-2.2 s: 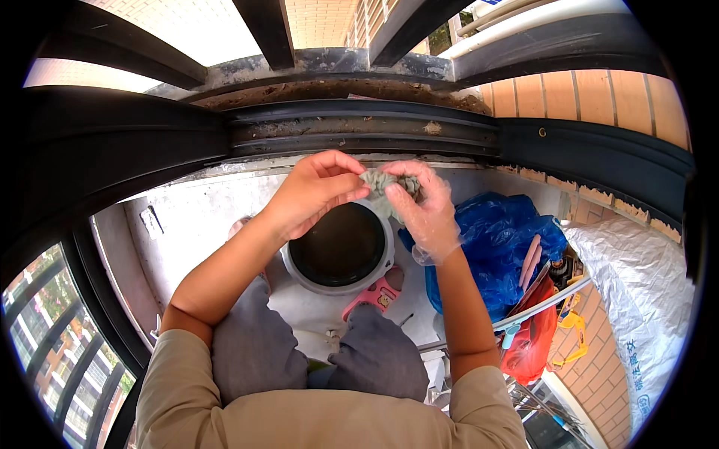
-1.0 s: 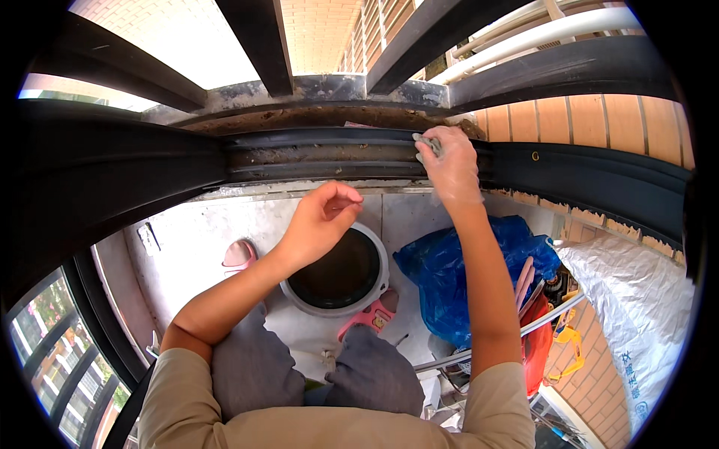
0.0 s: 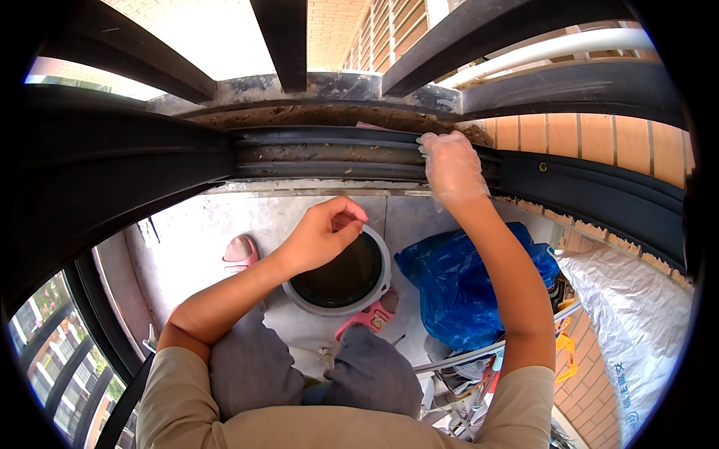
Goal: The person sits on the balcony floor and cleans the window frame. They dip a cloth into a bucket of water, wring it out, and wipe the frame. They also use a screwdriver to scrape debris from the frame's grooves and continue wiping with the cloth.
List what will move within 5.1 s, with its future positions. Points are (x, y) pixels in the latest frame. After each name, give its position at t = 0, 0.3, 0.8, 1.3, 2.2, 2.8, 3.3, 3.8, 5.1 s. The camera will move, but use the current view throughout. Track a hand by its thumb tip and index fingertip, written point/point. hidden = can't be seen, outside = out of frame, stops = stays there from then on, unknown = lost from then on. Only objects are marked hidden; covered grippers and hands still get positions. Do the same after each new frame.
grey-green cloth: (425, 146) (401, 146) (404, 141) (394, 149) (271, 157) (284, 142) (336, 175) (381, 253) (368, 265)
left hand: (359, 226)/(362, 221) (359, 229)/(364, 223) (359, 234)/(364, 230) (358, 237)/(363, 232) (313, 254)/(320, 241) (307, 266)/(313, 258) (276, 223)/(282, 211) (280, 155)/(285, 139) (333, 249)/(341, 246)
right hand: (433, 152)/(430, 148) (407, 148)/(407, 151) (420, 147)/(416, 140) (406, 152)/(402, 145) (286, 156)/(286, 157) (287, 143)/(281, 126) (331, 182)/(330, 165) (382, 253)/(373, 235) (378, 268)/(373, 250)

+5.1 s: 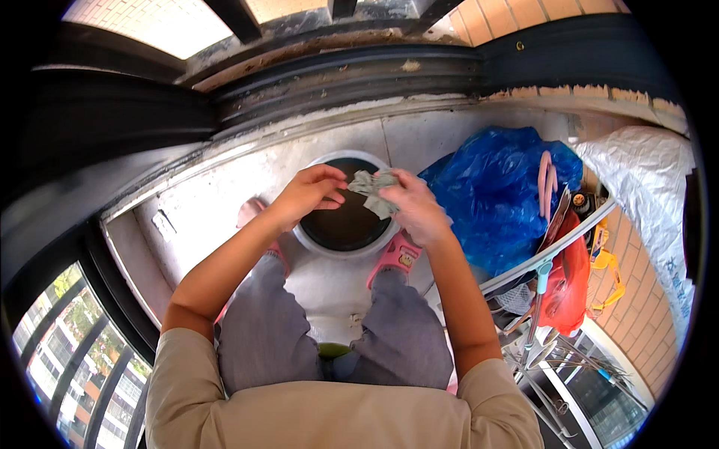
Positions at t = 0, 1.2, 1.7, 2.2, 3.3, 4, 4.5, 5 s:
grey-green cloth: (373, 191) (340, 205) (338, 207) (349, 203) (370, 260) (334, 204) (354, 200) (428, 357)
left hand: (333, 182)/(342, 178) (335, 192)/(342, 193) (337, 193)/(346, 190) (341, 214)/(352, 182) (368, 270)/(358, 254) (333, 177)/(331, 187) (334, 176)/(366, 174) (392, 380)/(414, 306)
right hand: (384, 191)/(376, 176) (347, 204)/(348, 194) (346, 202)/(345, 192) (348, 201)/(351, 188) (343, 290)/(352, 291) (330, 203)/(339, 186) (382, 210)/(381, 184) (450, 370)/(456, 354)

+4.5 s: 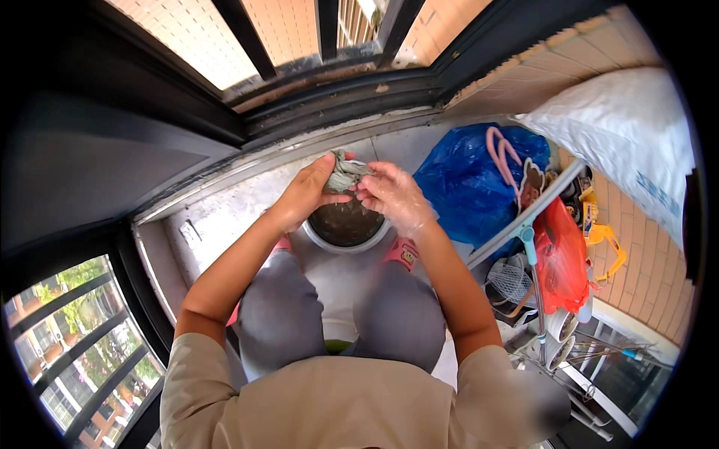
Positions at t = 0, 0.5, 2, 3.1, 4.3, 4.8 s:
grey-green cloth: (346, 174) (393, 232) (362, 360) (562, 363) (359, 134) (359, 99)
left hand: (329, 151)/(353, 156) (368, 254)/(372, 185) (381, 353)/(406, 331) (407, 321)/(438, 290) (266, 148)/(268, 137) (291, 112)/(290, 104)
right hand: (366, 178)/(366, 167) (413, 243)/(416, 231) (428, 321)/(437, 288) unknown

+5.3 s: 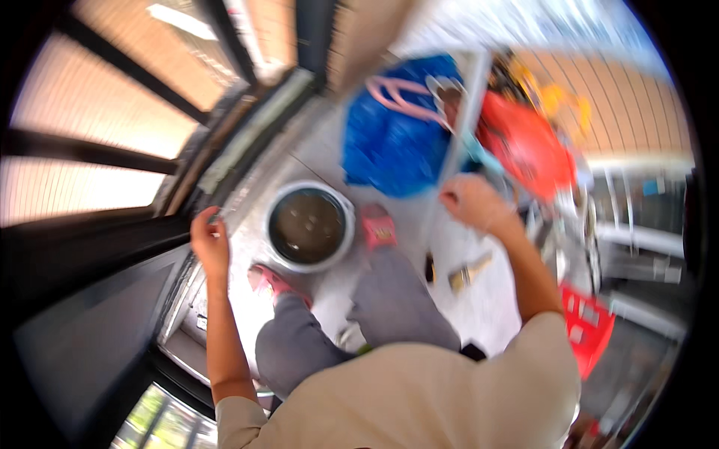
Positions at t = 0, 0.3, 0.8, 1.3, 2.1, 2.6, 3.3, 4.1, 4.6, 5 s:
grey-green cloth: (254, 129) (254, 129) (254, 129) (249, 143) (246, 150) (250, 148) (246, 150) (245, 146) (255, 142) (255, 142)
black and yellow screwdriver: (430, 265) (430, 265) (446, 290) (368, 143) (326, 97) (328, 108) (330, 111) (333, 106) (327, 99) (322, 93)
left hand: (216, 218)/(211, 209) (207, 249)/(207, 242) (195, 269)/(195, 261) (281, 103)/(285, 98) (302, 76)/(298, 73) (305, 76)/(305, 74) (302, 74)/(300, 78) (293, 81)/(294, 78) (304, 91)/(303, 86) (315, 96)/(307, 88)
right hand: (443, 200)/(442, 198) (461, 275)/(464, 274) (436, 293)/(438, 293) (383, 167)/(384, 144) (335, 130)/(334, 106) (331, 137)/(332, 114) (335, 142)/(336, 117) (342, 139)/(342, 114) (333, 127)/(334, 103) (320, 105)/(321, 87)

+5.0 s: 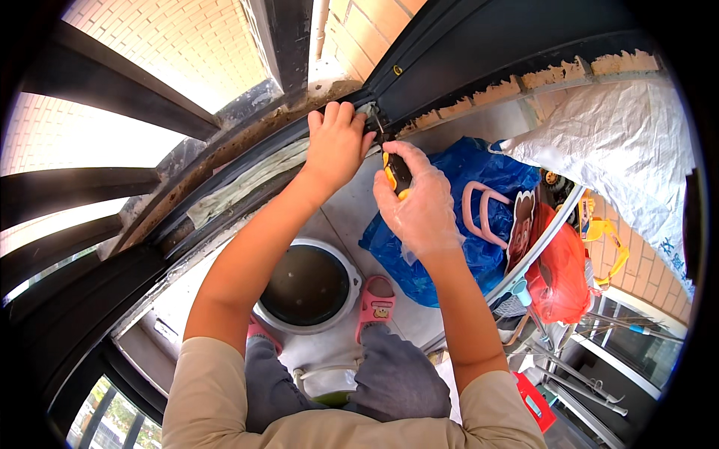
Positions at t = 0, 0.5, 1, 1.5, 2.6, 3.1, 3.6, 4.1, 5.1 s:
black and yellow screwdriver: (392, 163) (379, 164) (387, 167) (376, 166) (378, 170) (402, 173) (398, 161) (379, 157) (370, 88)
left hand: (370, 137)/(363, 120) (368, 136)/(361, 109) (362, 137)/(359, 115) (358, 138)/(358, 114) (350, 139)/(356, 117) (362, 144)/(362, 113) (366, 138)/(369, 110) (366, 137)/(367, 114) (369, 133)/(365, 114)
right hand: (382, 176)/(392, 148) (365, 186)/(379, 154) (372, 177)/(386, 148) (364, 174)/(375, 151) (364, 179)/(372, 151) (387, 179)/(396, 152) (384, 173)/(392, 142) (373, 169)/(374, 140) (391, 83)/(374, 69)

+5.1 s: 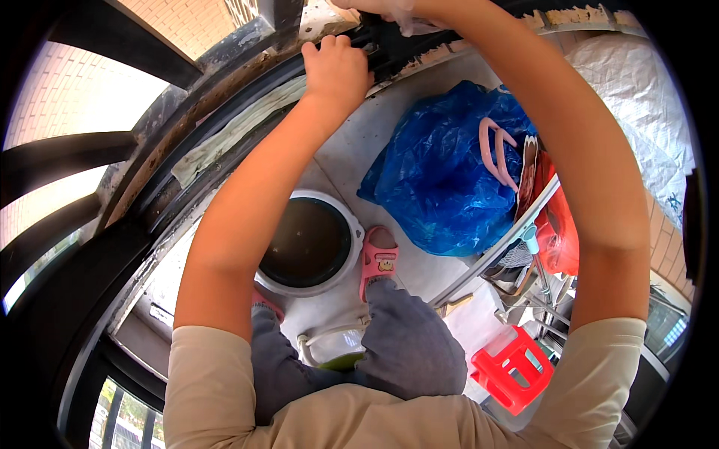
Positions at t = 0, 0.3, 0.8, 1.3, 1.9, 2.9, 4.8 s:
grey-green cloth: (258, 114) (247, 126) (235, 129) (233, 130) (236, 127) (270, 101) (259, 106)
black and yellow screwdriver: (368, 22) (357, 21) (392, 24) (402, 105) (382, 108) (414, 109) (368, 117)
left hand: (363, 74)/(358, 55) (344, 87)/(334, 70) (330, 96)/(326, 73) (332, 95)/(327, 67) (326, 100)/(324, 68) (361, 88)/(365, 62) (346, 93)/(358, 68)
right hand: (392, 16)/(372, 4) (370, 12)/(351, 1) (370, 35)/(386, 31) (385, 110)/(396, 85) (369, 112)/(376, 87) (397, 115)/(412, 87) (356, 136)/(362, 94)

